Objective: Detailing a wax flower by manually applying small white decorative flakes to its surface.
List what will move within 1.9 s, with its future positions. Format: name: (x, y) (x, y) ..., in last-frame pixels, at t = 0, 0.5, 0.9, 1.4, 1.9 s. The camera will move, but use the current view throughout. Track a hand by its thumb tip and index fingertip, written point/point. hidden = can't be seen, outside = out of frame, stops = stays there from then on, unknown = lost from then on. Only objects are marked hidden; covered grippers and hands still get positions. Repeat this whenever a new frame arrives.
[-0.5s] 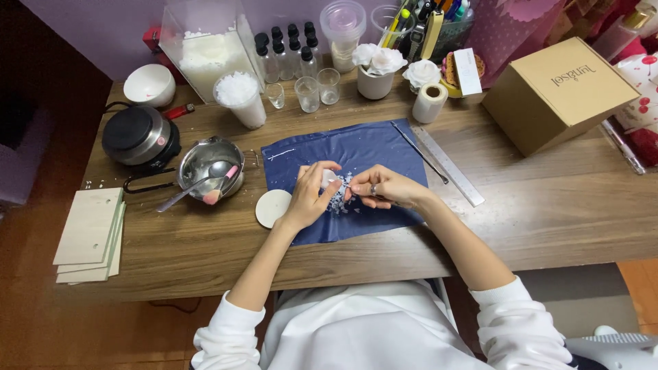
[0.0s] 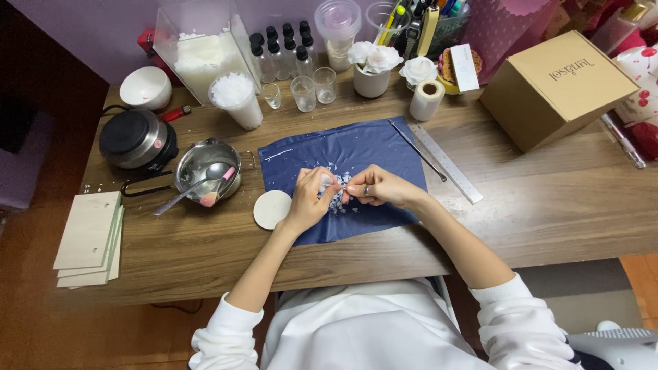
left hand: (343, 185)/(333, 185) (339, 182)/(323, 190) (340, 181)/(333, 180) (340, 184)/(335, 182) (329, 176)/(325, 180)

